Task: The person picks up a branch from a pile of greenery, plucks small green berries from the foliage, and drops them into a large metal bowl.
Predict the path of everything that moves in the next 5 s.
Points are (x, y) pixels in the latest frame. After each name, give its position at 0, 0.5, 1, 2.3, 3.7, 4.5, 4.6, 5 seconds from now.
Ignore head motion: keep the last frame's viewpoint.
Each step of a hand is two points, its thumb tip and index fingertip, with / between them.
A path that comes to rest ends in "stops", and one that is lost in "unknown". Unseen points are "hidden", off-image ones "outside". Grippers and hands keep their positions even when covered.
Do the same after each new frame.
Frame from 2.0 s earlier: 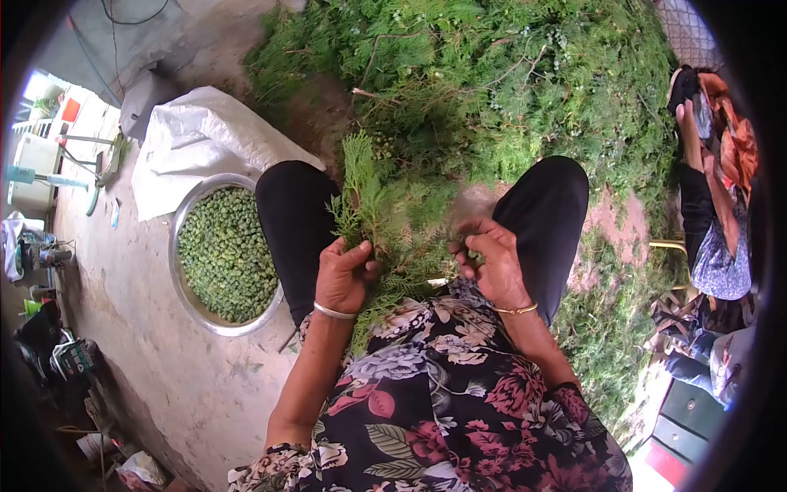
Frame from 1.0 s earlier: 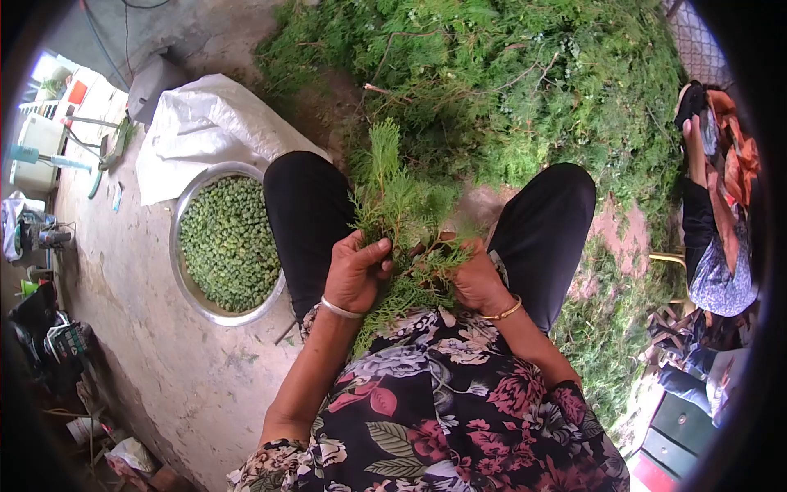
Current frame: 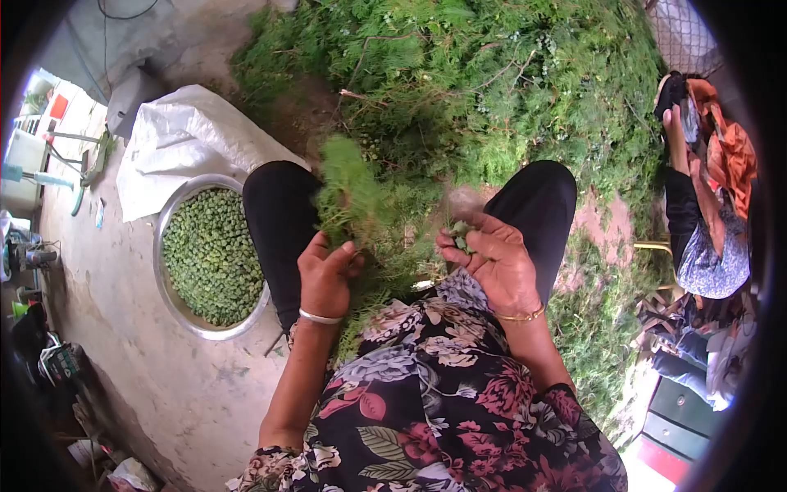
feathery green cypress branch: (366, 228) (387, 223) (392, 226) (375, 236) (402, 237) (394, 237) (398, 237) (338, 196)
handful of small green berries: (460, 236) (399, 252) (405, 256) hidden hidden hidden hidden (458, 245)
left hand: (352, 244)/(344, 222) (386, 270)/(383, 242) (373, 257)/(375, 262) (357, 252)/(350, 231) (393, 281)/(389, 276) (392, 282)/(390, 280) (392, 281)/(388, 280) (297, 226)/(317, 222)
right hand: (474, 231)/(456, 217) (397, 255)/(388, 247) (399, 261)/(392, 250) (364, 195)/(361, 183) (427, 254)/(424, 240) (404, 262)/(414, 248) (426, 237)/(434, 232) (460, 222)/(452, 225)

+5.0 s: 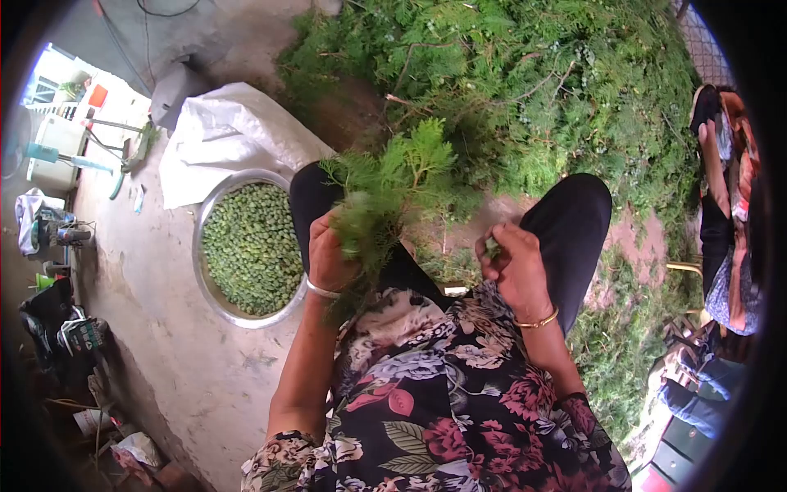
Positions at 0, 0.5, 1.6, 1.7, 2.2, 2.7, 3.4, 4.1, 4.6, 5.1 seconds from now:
feathery green cypress branch: (384, 197) (389, 193) (455, 240) (458, 242) (457, 241) (472, 243) (465, 242) (472, 242) (473, 247) (465, 264)
handful of small green berries: (494, 251) hidden hidden hidden hidden hidden hidden (496, 259) (508, 256) (522, 253)
left hand: (342, 222)/(362, 219) (392, 232)/(373, 200) (448, 268)/(440, 265) (452, 279)/(446, 274) (445, 277)/(445, 267) (454, 283)/(455, 278) (451, 279)/(446, 274) (460, 277)/(453, 276) (463, 285)/(453, 278) (447, 293)/(449, 288)
right hand: (498, 229)/(490, 232) (453, 252)/(447, 260) (460, 262)/(463, 255) (459, 267)/(459, 256) (463, 266)/(462, 255) (481, 268)/(468, 261) (471, 273)/(465, 267) (475, 267)/(489, 246) (474, 274)/(478, 250) (526, 254)/(512, 248)

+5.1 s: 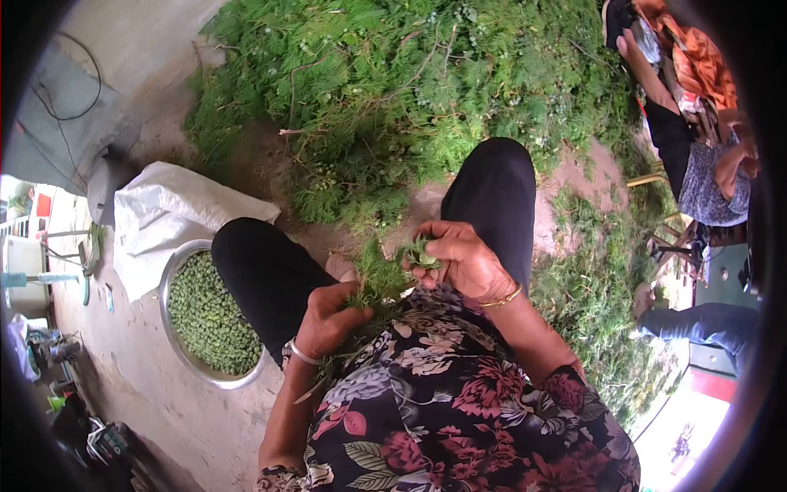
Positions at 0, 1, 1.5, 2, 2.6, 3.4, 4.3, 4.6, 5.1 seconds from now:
feathery green cypress branch: (375, 280) (336, 195) hidden hidden hidden hidden hidden hidden hidden
handful of small green berries: (421, 255) hidden hidden (405, 255) (399, 252) (399, 263) (394, 286) (473, 254) (173, 325)
left hand: (365, 315)/(368, 307) (313, 172)/(319, 158) (415, 236)/(415, 209) (394, 266)/(390, 263) (380, 272)/(378, 263) (375, 265)/(377, 266) (349, 255)/(348, 257) (464, 283)/(460, 257) (368, 254)/(368, 251)
right hand: (424, 255)/(410, 252) (407, 270)/(401, 267) (431, 242)/(422, 241) (410, 247)/(401, 239) (441, 211)/(386, 226) (393, 273)/(387, 257) (395, 294)/(384, 284) (494, 246)/(462, 222) (166, 300)/(165, 289)

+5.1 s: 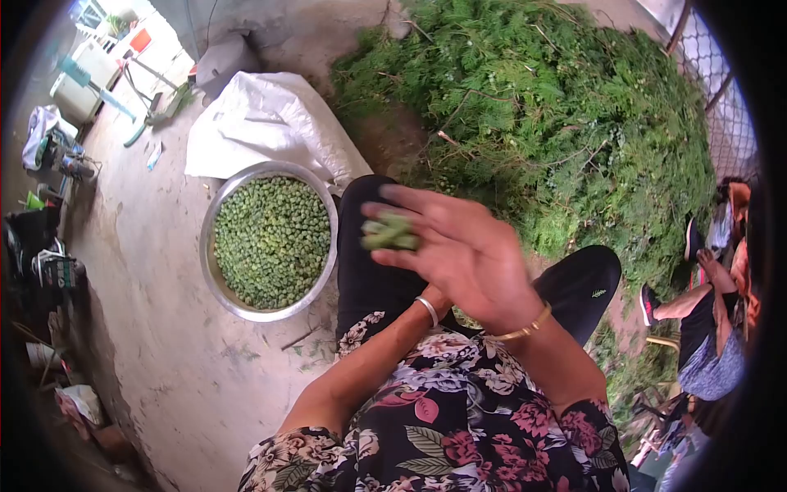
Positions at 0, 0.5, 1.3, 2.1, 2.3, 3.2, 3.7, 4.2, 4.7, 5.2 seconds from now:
cypress sprig with berry clusters: hidden hidden (461, 221) (529, 197) (566, 279) (572, 310) (556, 297) (553, 300) (557, 301) (558, 304)
left hand: (477, 277)/(474, 274) (477, 229)/(476, 234) (461, 244)/(459, 233) (533, 259)/(542, 247) (533, 288)/(536, 272) (561, 248)/(576, 269) (549, 251)/(546, 235) (538, 258)/(533, 258) (538, 280)/(540, 275) (487, 228)/(496, 236)
right hand: (433, 208)/(393, 194) (554, 175)/(544, 182) (581, 161)/(572, 172) (556, 187)/(548, 203) (585, 236)/(580, 238) (585, 320)/(611, 298) (563, 303)/(573, 299) stops

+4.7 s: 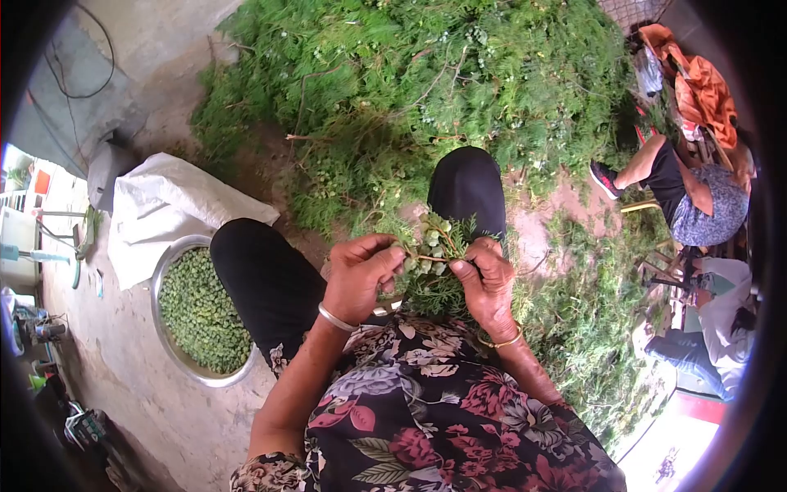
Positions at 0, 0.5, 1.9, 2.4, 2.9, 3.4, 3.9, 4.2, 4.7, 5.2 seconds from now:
cypress sprig with berry clusters: (437, 261) (445, 261) (439, 264) (448, 266) (439, 258) (431, 271) (428, 273) (429, 275) (444, 272) (441, 272)
handful of small green berries: hidden (331, 244) hidden (386, 266) (338, 280) (357, 266) (378, 252) (390, 243) (204, 272) hidden
left hand: (397, 252)/(402, 243) (313, 228)/(329, 230) (386, 259)/(387, 259) (404, 279)/(403, 272) (342, 251)/(351, 253) (389, 237)/(406, 232) (429, 256)/(417, 223) (416, 255)/(412, 241) (199, 276)/(198, 256) (351, 260)/(350, 241)
right hand: (452, 261)/(464, 256) (454, 263)/(464, 254) (451, 263)/(462, 258) (445, 266)/(456, 259) (449, 263)/(460, 258) (442, 274)/(453, 263) (435, 275)/(446, 266) (439, 275)/(447, 266) (456, 274)/(466, 263) (451, 275)/(458, 265)

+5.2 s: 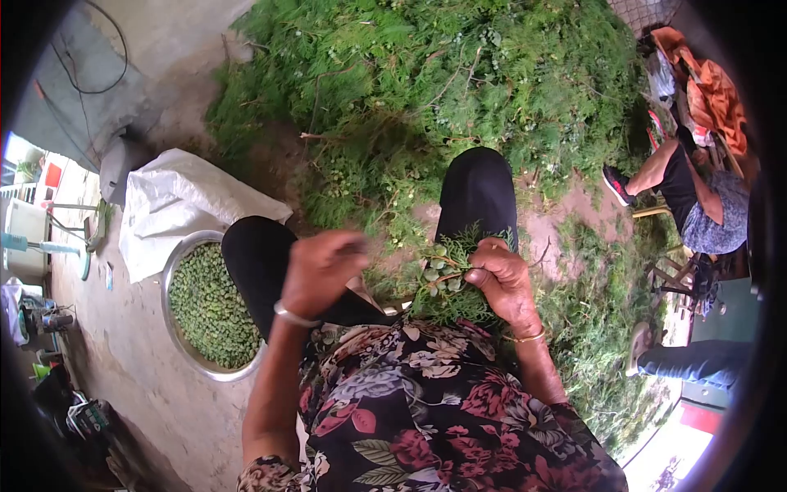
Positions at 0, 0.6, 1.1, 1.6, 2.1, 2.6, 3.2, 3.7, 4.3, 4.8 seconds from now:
left hand: (364, 258)/(363, 240) (431, 259)/(425, 253) (345, 207)/(346, 204) (442, 259)/(433, 250) (446, 302)/(446, 280) (453, 276)/(450, 284) (441, 284)/(450, 283) (408, 272)/(408, 278) (434, 285)/(442, 281) (453, 290)/(445, 297)
right hand: (463, 276)/(470, 266) (456, 276)/(462, 266) (463, 275)/(472, 265) (465, 273)/(473, 260) (460, 283)/(468, 275) (461, 274)/(471, 267) (460, 276)/(470, 271) (475, 261)/(485, 264) (444, 285)/(446, 255) (451, 268)/(456, 264)

